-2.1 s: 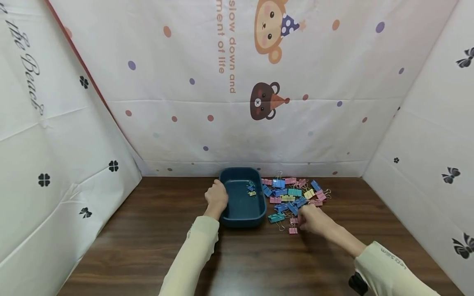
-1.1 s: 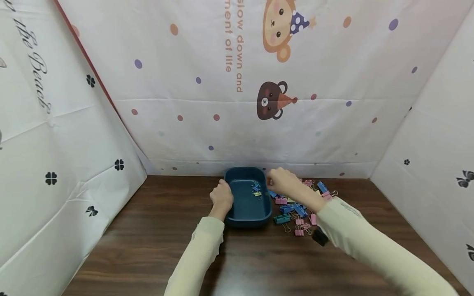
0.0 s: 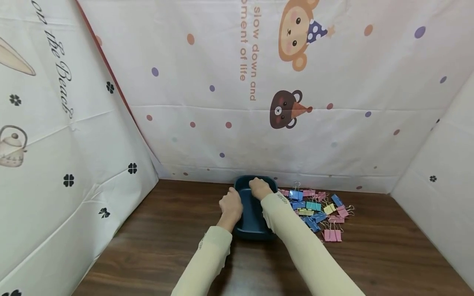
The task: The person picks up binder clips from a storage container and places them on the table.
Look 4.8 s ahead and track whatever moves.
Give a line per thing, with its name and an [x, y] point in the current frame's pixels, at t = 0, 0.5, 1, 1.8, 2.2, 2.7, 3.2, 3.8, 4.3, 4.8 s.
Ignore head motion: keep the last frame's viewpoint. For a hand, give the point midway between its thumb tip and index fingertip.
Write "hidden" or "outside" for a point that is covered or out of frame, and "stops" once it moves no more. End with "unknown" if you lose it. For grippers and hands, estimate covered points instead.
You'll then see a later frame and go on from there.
right hand: [254, 192] [257, 190] [306, 219] [330, 246] [328, 245] [293, 206] [260, 187] [258, 194] [258, 195] [257, 187]

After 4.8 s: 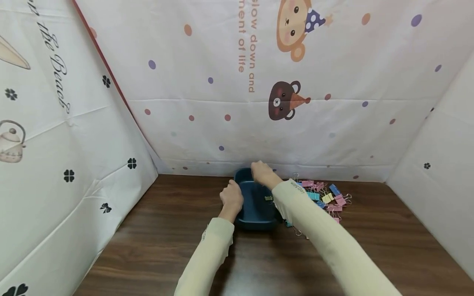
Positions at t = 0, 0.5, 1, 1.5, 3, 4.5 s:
right hand: [257, 179] [302, 174] [359, 197] [354, 215] [263, 193] [268, 200]

